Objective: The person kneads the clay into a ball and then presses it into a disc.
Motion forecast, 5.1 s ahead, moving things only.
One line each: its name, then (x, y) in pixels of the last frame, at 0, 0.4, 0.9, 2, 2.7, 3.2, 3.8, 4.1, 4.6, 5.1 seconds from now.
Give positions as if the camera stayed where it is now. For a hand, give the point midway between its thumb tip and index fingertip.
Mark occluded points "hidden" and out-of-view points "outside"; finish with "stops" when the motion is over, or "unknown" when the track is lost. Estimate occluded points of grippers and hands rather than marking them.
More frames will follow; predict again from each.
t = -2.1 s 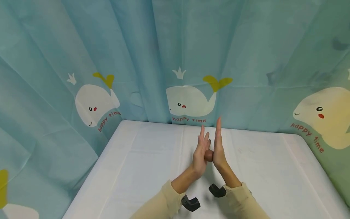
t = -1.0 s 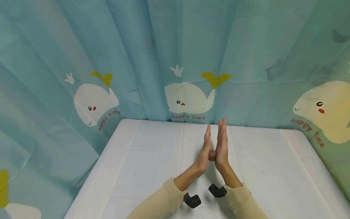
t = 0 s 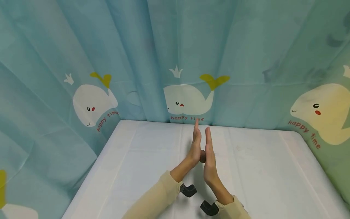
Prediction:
brown clay ball: (203, 156) (206, 155) (207, 156) (204, 154) (204, 153) (201, 153) (204, 154) (208, 153) stops
left hand: (198, 124) (201, 127) (201, 130) (198, 126) (201, 126) (197, 123) (200, 126) (201, 124) (202, 127) (203, 130)
right hand: (210, 135) (215, 132) (216, 128) (210, 131) (212, 126) (208, 131) (211, 129) (216, 129) (218, 126) (218, 124)

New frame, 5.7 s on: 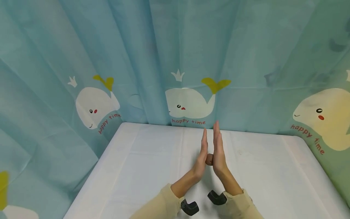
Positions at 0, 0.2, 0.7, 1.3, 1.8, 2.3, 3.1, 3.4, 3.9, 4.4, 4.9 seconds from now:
brown clay ball: (209, 159) (208, 159) (211, 161) (210, 162) (203, 164) (201, 164) (207, 163) (204, 164) (208, 160) stops
left hand: (204, 134) (202, 130) (207, 135) (206, 135) (200, 132) (198, 129) (203, 135) (198, 130) (202, 133) (201, 132) (200, 129)
right hand: (217, 130) (216, 134) (222, 131) (220, 132) (212, 139) (210, 141) (217, 134) (214, 138) (216, 131) (216, 132) (215, 136)

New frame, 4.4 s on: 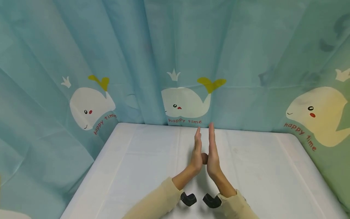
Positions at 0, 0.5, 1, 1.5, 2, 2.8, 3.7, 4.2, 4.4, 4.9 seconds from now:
right hand: (212, 131) (211, 135) (207, 137) (208, 134) (211, 131) (212, 134) (215, 132) (218, 130) (212, 137) (214, 134)

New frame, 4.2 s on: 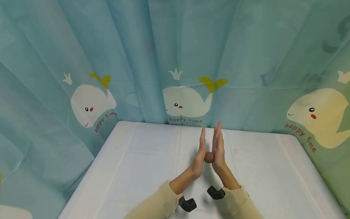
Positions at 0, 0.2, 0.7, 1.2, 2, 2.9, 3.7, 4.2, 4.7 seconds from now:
brown clay ball: (209, 157) (203, 159) (205, 158) (207, 157) (202, 160) (206, 159) (205, 161) (204, 158) (202, 157)
left hand: (202, 132) (197, 126) (200, 127) (202, 130) (198, 127) (200, 131) (201, 133) (199, 133) (198, 128)
right hand: (219, 129) (213, 136) (215, 133) (217, 132) (212, 137) (213, 129) (214, 134) (212, 131) (211, 135)

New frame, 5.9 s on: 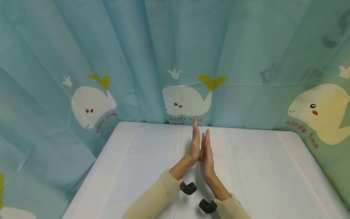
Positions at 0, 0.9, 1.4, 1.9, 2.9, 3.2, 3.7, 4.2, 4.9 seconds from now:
left hand: (197, 123) (200, 128) (198, 125) (201, 128) (196, 127) (200, 132) (198, 125) (202, 131) (200, 131)
right hand: (210, 135) (211, 133) (211, 132) (215, 129) (208, 135) (213, 127) (209, 135) (214, 128) (213, 128)

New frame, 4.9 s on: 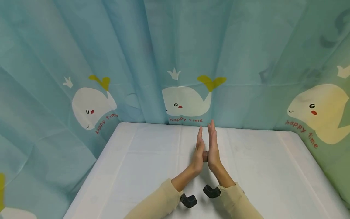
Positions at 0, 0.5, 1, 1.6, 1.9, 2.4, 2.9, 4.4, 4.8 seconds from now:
left hand: (200, 131) (199, 127) (196, 124) (198, 126) (199, 126) (199, 128) (201, 127) (205, 129) (202, 129)

